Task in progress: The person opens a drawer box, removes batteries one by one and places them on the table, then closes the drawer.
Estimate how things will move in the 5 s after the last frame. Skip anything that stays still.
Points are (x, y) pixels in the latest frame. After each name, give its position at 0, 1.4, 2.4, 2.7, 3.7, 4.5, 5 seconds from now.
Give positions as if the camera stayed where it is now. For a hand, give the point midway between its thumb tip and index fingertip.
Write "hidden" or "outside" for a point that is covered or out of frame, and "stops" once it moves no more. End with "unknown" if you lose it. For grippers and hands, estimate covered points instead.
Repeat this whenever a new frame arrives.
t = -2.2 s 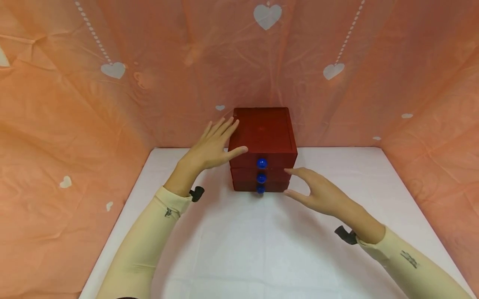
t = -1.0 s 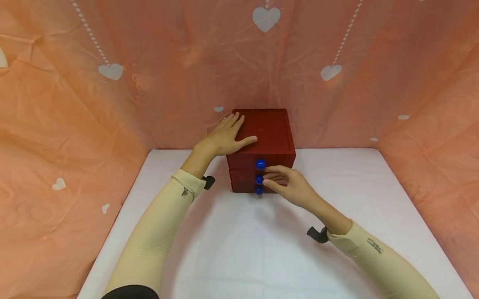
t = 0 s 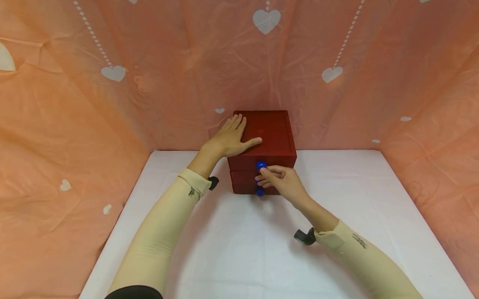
red drawer with blue knob: (262, 163) (262, 164) (262, 168) (262, 170) (262, 175) (263, 179) (263, 180)
right hand: (256, 172) (256, 171) (256, 181) (256, 183) (256, 195) (257, 204) (257, 207)

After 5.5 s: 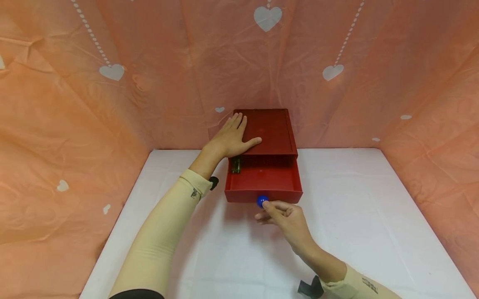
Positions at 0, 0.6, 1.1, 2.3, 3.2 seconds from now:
right hand: (258, 207) (257, 208) (257, 216) (258, 228) unknown

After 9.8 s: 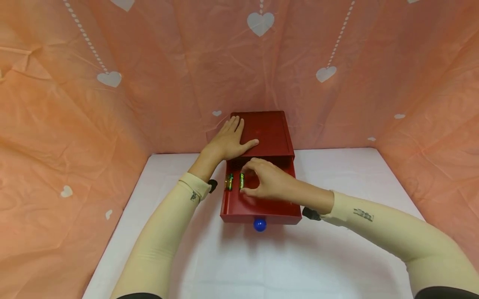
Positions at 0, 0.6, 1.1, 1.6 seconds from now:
green and gold battery: (242, 181) (252, 176) (266, 171) hidden
right hand: (239, 184) (250, 179) (264, 175) unknown

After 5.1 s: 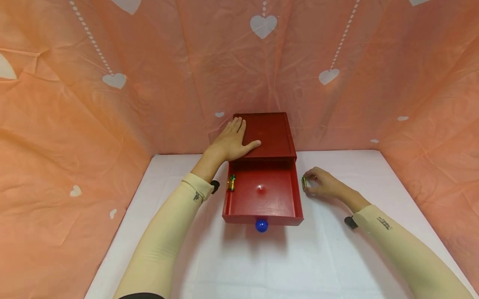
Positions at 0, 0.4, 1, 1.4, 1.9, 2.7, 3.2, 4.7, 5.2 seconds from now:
right hand: (303, 184) (303, 184) (302, 185) (303, 184) (306, 179) (311, 168) (308, 163) (262, 171) (252, 177)

